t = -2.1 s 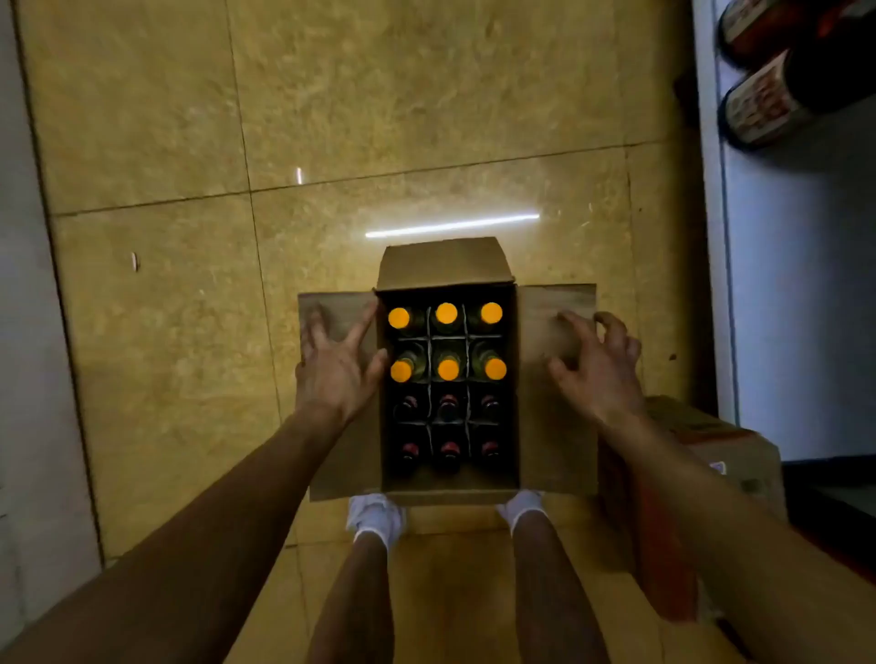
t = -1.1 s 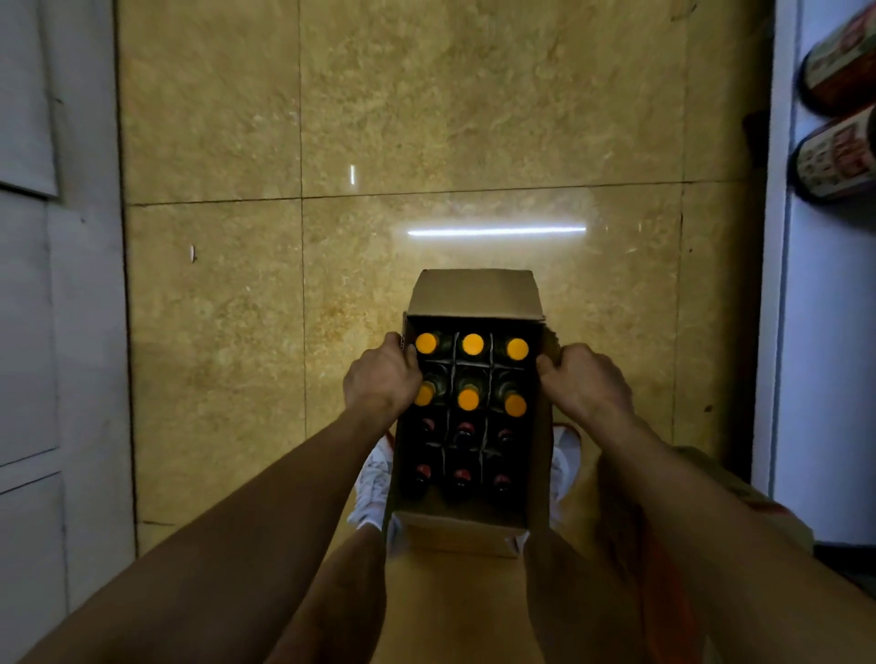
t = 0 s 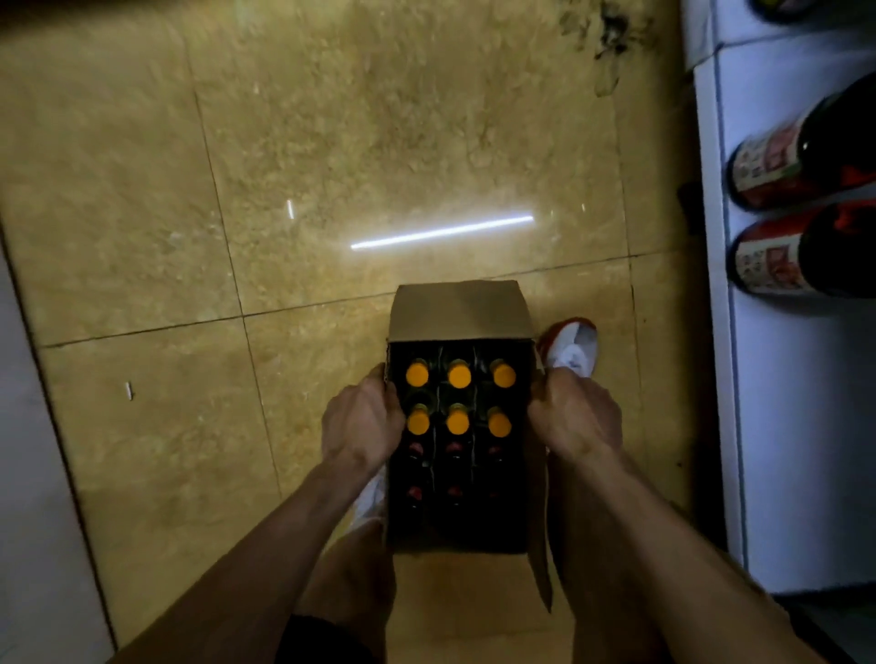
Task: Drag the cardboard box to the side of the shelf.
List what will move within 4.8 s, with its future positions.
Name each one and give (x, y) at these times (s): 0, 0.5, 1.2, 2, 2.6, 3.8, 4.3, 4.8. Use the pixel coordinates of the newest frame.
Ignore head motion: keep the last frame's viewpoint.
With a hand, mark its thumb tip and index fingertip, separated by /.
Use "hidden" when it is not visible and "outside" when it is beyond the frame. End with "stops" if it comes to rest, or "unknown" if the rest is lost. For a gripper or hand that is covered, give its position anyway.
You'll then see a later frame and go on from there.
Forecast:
open cardboard box: (460, 431) (474, 236) outside outside outside outside outside outside
left hand: (388, 377)/(389, 382) (390, 174)/(379, 196) outside outside outside outside outside outside
right hand: (542, 391)/(548, 397) (562, 164)/(565, 178) outside outside outside outside outside outside

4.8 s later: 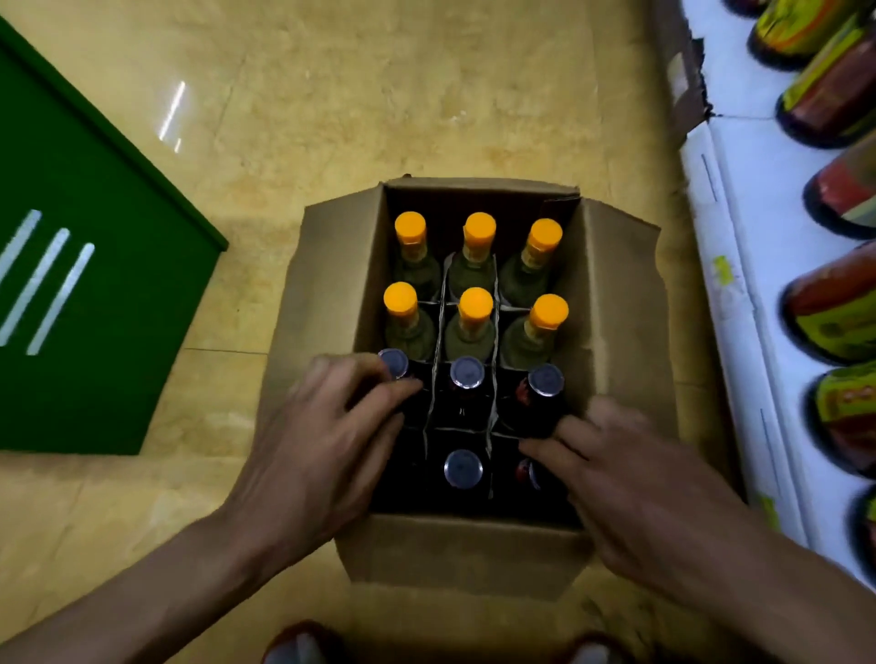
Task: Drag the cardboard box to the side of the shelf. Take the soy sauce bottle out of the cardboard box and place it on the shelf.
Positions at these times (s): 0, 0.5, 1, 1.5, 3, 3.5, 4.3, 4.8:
soy sauce bottle with white label: (531, 476) (530, 470) (577, 464) (552, 325) outside hidden hidden hidden
left hand: (394, 412)/(408, 378) (439, 444)/(462, 411) (539, 502)/(569, 372) (574, 423)/(562, 312) (719, 225)/(605, 88) unknown
right hand: (579, 512)/(528, 455) (517, 490)/(508, 448) (566, 425)/(585, 381) (564, 293)/(612, 123) (609, 40)/outside unknown

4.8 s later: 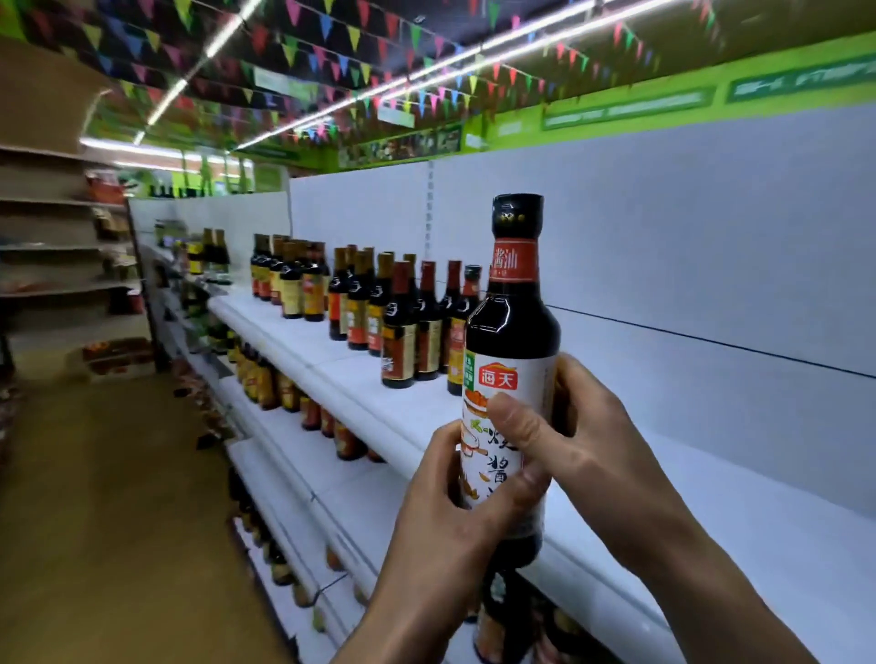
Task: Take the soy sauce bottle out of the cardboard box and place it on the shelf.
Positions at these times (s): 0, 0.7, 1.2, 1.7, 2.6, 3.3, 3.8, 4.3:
soy sauce bottle with white label: (509, 397) (752, 419) (834, 477) outside outside stops
left hand: (549, 481)/(524, 434) (781, 497)/(751, 457) (859, 557)/(836, 502) outside outside outside outside outside/(838, 468)
right hand: (497, 404)/(494, 371) (737, 414)/(740, 394) (807, 472)/(832, 453) (824, 509)/outside (856, 493)/outside (866, 509)/outside (866, 504)/outside outside

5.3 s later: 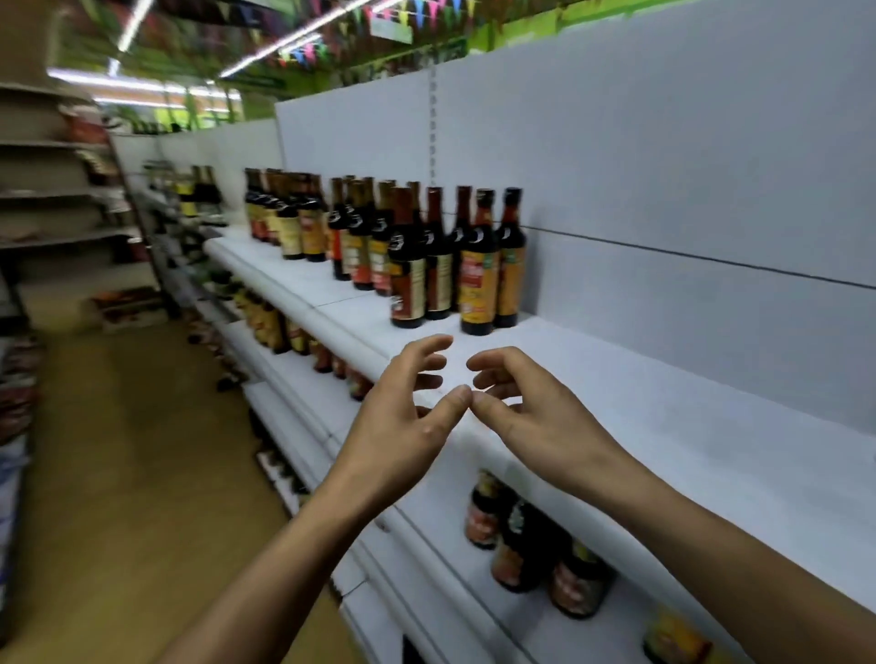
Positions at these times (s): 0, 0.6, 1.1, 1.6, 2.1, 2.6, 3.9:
left hand: (464, 384)/(452, 333) (99, 598)/(76, 544) outside outside outside outside outside
right hand: (469, 385)/(467, 359) (107, 581)/(112, 545) outside outside outside outside outside

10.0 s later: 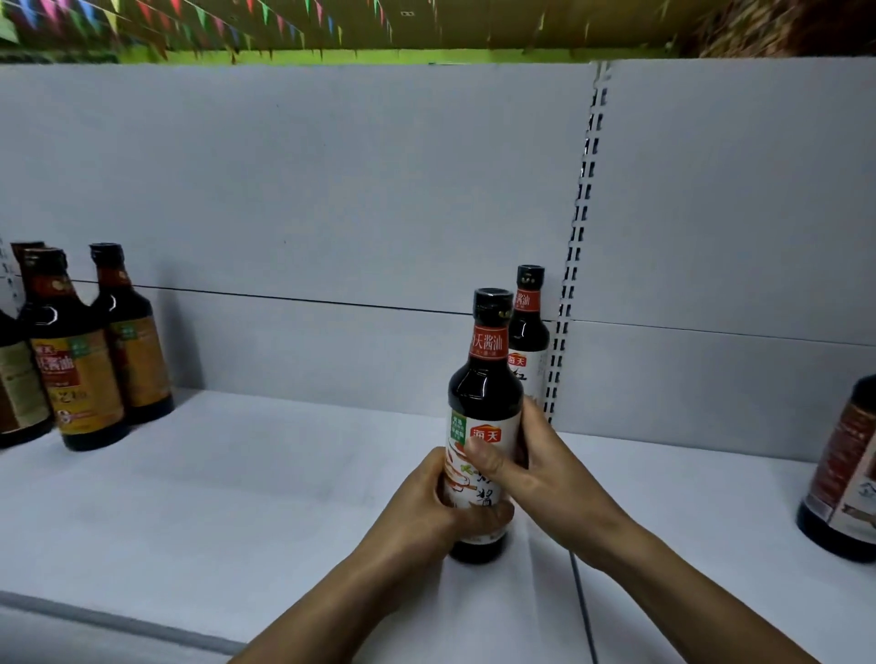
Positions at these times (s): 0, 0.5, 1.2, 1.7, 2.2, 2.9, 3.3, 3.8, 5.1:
soy sauce bottle with white label: (528, 349) (528, 349) (528, 349) (515, 361) (518, 363) (520, 369) (518, 372) (518, 372) hidden
soy sauce bottle with white label: (482, 431) (478, 412) (468, 384) (469, 370) (470, 364) (470, 361) (468, 365) (468, 365) hidden
left hand: (505, 519)/(488, 463) (485, 494)/(482, 434) (481, 442)/(460, 403) (480, 423)/(463, 391) (478, 418)/(466, 385) (484, 420)/(449, 379) (451, 419)/(418, 380) (148, 505)/(134, 459) unknown
right hand: (469, 445)/(477, 387) (462, 462)/(481, 408) (518, 448)/(531, 422) (497, 429)/(528, 396) (504, 425)/(526, 400) (511, 423)/(539, 408) (483, 436)/(486, 423) (165, 491)/(156, 472) unknown

